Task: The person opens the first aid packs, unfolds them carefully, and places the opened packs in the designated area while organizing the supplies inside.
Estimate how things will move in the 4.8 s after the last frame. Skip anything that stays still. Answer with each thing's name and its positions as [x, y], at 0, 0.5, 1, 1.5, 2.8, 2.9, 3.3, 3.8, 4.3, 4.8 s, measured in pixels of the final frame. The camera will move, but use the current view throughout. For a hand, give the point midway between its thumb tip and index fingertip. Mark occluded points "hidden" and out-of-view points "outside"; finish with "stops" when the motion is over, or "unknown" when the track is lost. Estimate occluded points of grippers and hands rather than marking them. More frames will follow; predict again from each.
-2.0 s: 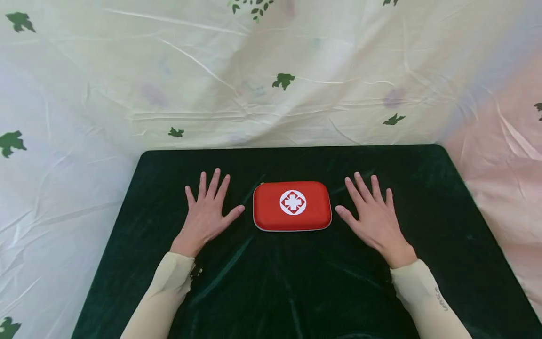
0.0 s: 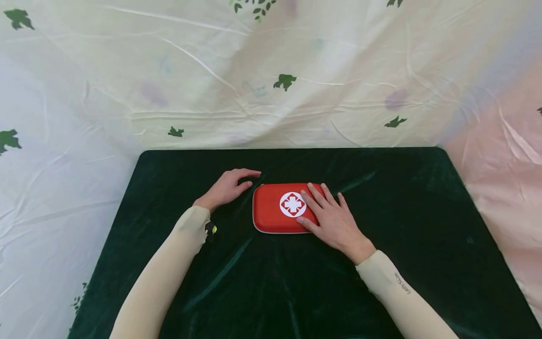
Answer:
left hand: [257, 178] [262, 184] [263, 187] [260, 185] [252, 188] [251, 189] [248, 192] [247, 197] [247, 202] [246, 206]

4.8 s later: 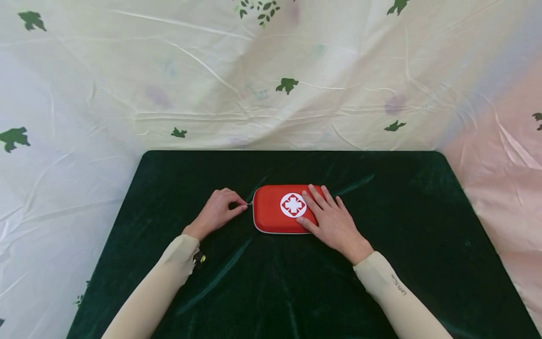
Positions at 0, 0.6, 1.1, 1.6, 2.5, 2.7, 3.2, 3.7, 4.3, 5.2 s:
left hand: [248, 207] [247, 209] [247, 211] [247, 214] [247, 217] [247, 219] [247, 221] [248, 223] [248, 225] [250, 229]

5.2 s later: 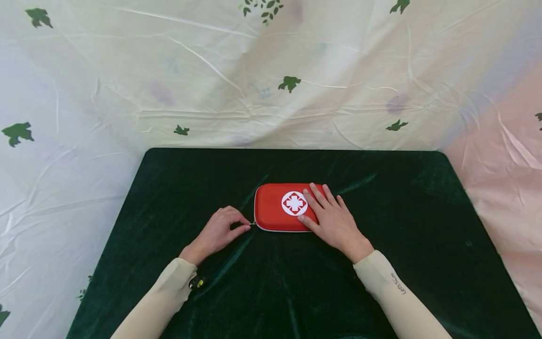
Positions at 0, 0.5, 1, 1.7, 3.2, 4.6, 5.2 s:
left hand: [251, 227] [252, 229] [253, 230] [254, 233] [267, 241] [278, 242] [282, 242]

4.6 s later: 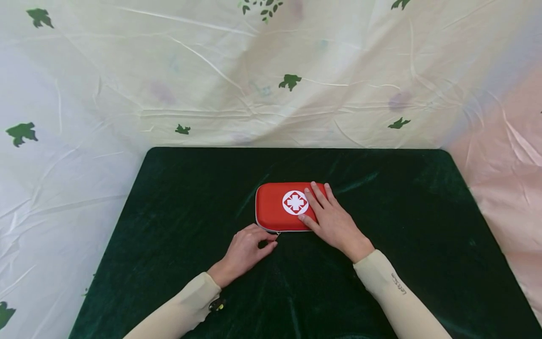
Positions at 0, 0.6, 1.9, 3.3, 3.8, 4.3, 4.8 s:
left hand: [278, 241] [283, 241] [276, 220] unknown

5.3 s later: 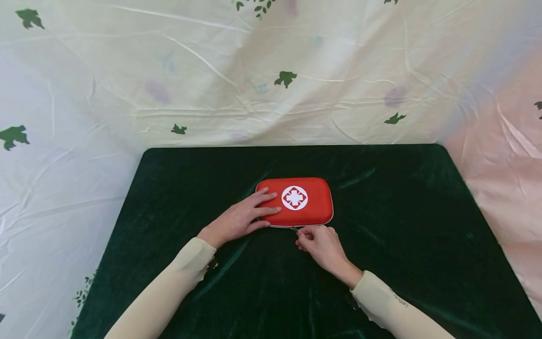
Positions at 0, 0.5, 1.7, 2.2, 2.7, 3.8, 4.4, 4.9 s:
right hand: [297, 239] [309, 238] [330, 232] [335, 230] [339, 224] [342, 219] [342, 206] [339, 191]

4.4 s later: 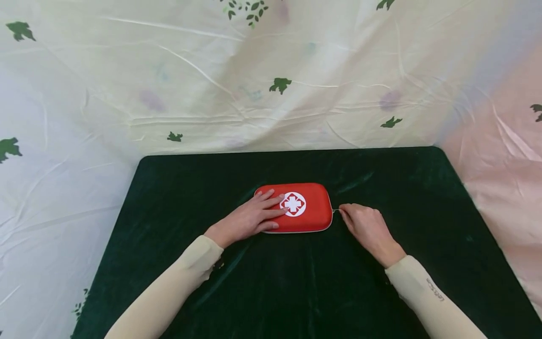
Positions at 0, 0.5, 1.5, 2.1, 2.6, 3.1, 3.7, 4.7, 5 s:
right hand: [340, 211] [337, 196] [331, 186] [323, 182] [319, 183] [318, 179] [329, 189] [324, 214] [323, 214]

